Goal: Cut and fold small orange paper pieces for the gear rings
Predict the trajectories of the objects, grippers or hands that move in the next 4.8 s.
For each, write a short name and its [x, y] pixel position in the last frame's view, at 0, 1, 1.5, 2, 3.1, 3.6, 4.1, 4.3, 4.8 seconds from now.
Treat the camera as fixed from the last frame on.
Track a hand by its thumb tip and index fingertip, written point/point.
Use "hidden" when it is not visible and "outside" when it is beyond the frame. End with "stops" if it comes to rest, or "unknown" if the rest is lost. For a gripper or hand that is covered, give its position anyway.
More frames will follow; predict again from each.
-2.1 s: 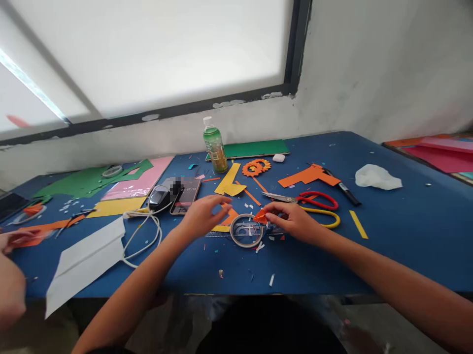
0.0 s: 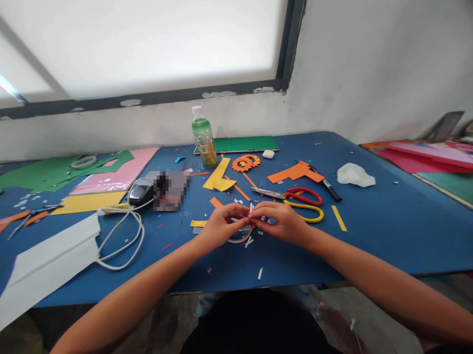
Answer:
small folded orange paper piece: [251, 220] [249, 221] [246, 220] [249, 213] [250, 207] stops
roll of white tape: [239, 231] [239, 231] [239, 231] [239, 231] [221, 206] [220, 202] [220, 198] [223, 201] [223, 193]
scissors with red and yellow handles: [289, 198] [289, 198] [289, 198] [289, 198] [288, 199] [275, 181] [274, 183] [269, 188] [265, 190]
left hand: [252, 220]/[251, 214] [252, 218]/[249, 216] [246, 215]/[243, 214] [238, 212]/[239, 210] [220, 196]/[224, 192] [215, 190]/[222, 188] [224, 207]/[225, 178] [225, 202]/[224, 178] [223, 194]/[226, 179]
right hand: [253, 221]/[249, 221] [254, 218]/[252, 219] [253, 224]/[250, 222] [257, 210]/[255, 208] [289, 206]/[296, 200] [279, 193]/[283, 180] [272, 195]/[278, 182] [268, 201]/[273, 186] [265, 203]/[271, 187]

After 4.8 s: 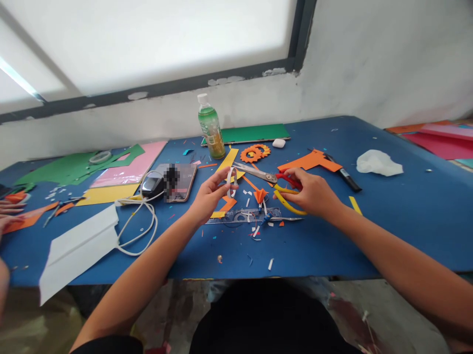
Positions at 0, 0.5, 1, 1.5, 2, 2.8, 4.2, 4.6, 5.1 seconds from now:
roll of white tape: [231, 183] [234, 188] [234, 195] [232, 195] [226, 200] [226, 210] [231, 223] [233, 224] [235, 226]
scissors with red and yellow handles: [276, 180] [276, 180] [277, 181] [279, 183] [274, 189] [277, 195] [273, 204] stops
left hand: [232, 185]/[234, 169] [236, 191]/[235, 170] [233, 182]/[235, 176] [226, 179]/[231, 179] [225, 179]/[234, 178] [225, 181]/[239, 192] [234, 194]/[222, 208] [234, 194]/[220, 207] [235, 197]/[223, 210]
right hand: [276, 193]/[282, 176] [276, 193]/[282, 176] [278, 194]/[284, 178] [277, 200]/[286, 175] [272, 210]/[280, 181] [280, 213]/[279, 185] [276, 223]/[274, 195] [277, 218]/[273, 194] [282, 212]/[279, 192]

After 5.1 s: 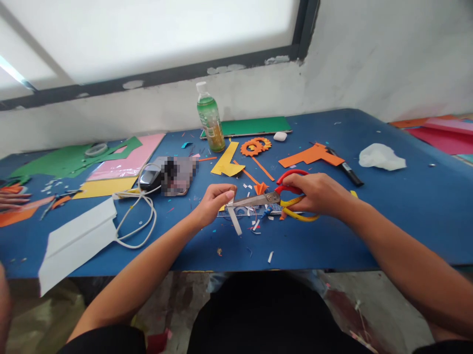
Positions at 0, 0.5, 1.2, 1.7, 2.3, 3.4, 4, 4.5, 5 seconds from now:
roll of white tape: [234, 219] [232, 217] [223, 203] stops
scissors with red and yellow handles: [276, 198] [277, 199] [275, 197] [271, 188] [273, 182] [273, 183] [273, 182] [274, 183] [277, 179]
small strip of white tape: hidden hidden hidden [236, 178] [238, 179] [246, 173] [232, 173] [233, 173] [235, 177]
left hand: [234, 190]/[222, 203] [229, 184]/[223, 204] [230, 174]/[231, 185] [236, 180]/[237, 183] [239, 185]/[240, 171] [244, 190]/[244, 181] [233, 176]/[230, 178] [233, 177]/[232, 178] [238, 180]/[238, 179]
right hand: [282, 206]/[279, 185] [281, 204]/[281, 189] [276, 204]/[281, 185] [267, 200]/[274, 187] [271, 194]/[279, 183] [272, 193]/[280, 181] [272, 193]/[280, 180] [271, 196]/[281, 176] [271, 192]/[282, 180]

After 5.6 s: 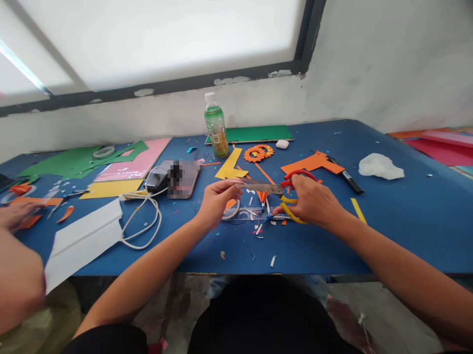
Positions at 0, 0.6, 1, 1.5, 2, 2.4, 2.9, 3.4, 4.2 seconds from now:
left hand: [241, 185]/[243, 184] [242, 188]/[243, 187] [242, 188]/[243, 187] [243, 188]/[244, 187] [243, 187]/[244, 186] [244, 188]/[244, 187] [245, 189]/[245, 190] [246, 191]/[245, 194] [243, 196]/[242, 197]
right hand: [271, 204]/[290, 190] [271, 205]/[288, 190] [273, 202]/[290, 193] [273, 202]/[291, 196] [276, 198]/[293, 193] stops

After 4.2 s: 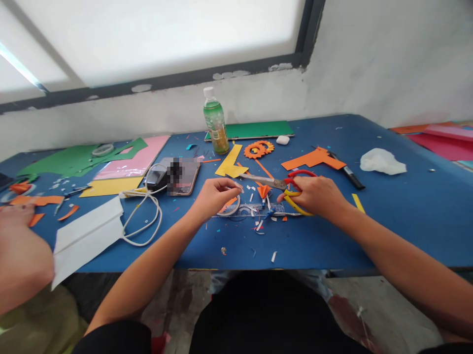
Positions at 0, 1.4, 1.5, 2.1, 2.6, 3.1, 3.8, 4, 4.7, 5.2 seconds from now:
small folded orange paper piece: [263, 192] [263, 192] [263, 192] [263, 192] [263, 192] [263, 192] [263, 192] [263, 192] [271, 188] [281, 186]
scissors with red and yellow handles: [284, 185] [282, 189] [282, 190] [296, 171] stops
left hand: [244, 192]/[242, 193] [239, 188]/[244, 186] [238, 186]/[244, 185] [239, 181]/[238, 174] [248, 193]/[251, 185] [254, 196]/[258, 189] [255, 196]/[259, 189] [248, 191]/[251, 181] [269, 191]/[270, 176] [273, 191]/[274, 178]
right hand: [277, 192]/[297, 189] [281, 193]/[298, 186] [281, 193]/[298, 185] [297, 177]/[306, 169] [283, 182]/[283, 172] [272, 199]/[270, 199] [273, 199]/[271, 200] [277, 190]/[278, 191] [281, 178]/[280, 167] [282, 185]/[279, 167]

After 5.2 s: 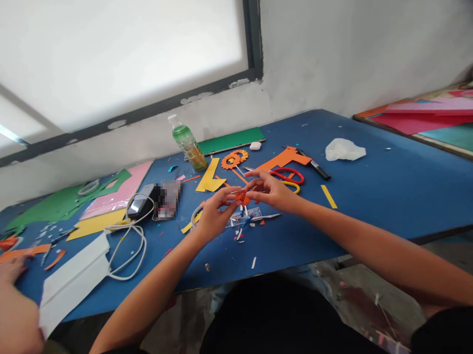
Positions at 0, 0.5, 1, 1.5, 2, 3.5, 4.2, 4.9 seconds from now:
left hand: [241, 202]/[241, 189] [237, 201]/[229, 187] [234, 199]/[233, 189] [237, 200]/[234, 190] [243, 203]/[239, 193] [237, 198]/[230, 188] stops
right hand: [246, 195]/[244, 178] [244, 205]/[241, 183] [243, 202]/[241, 185] [243, 205]/[241, 189] [243, 203]/[242, 190] [243, 200]/[252, 200] [240, 202]/[252, 204] [240, 203]/[251, 206]

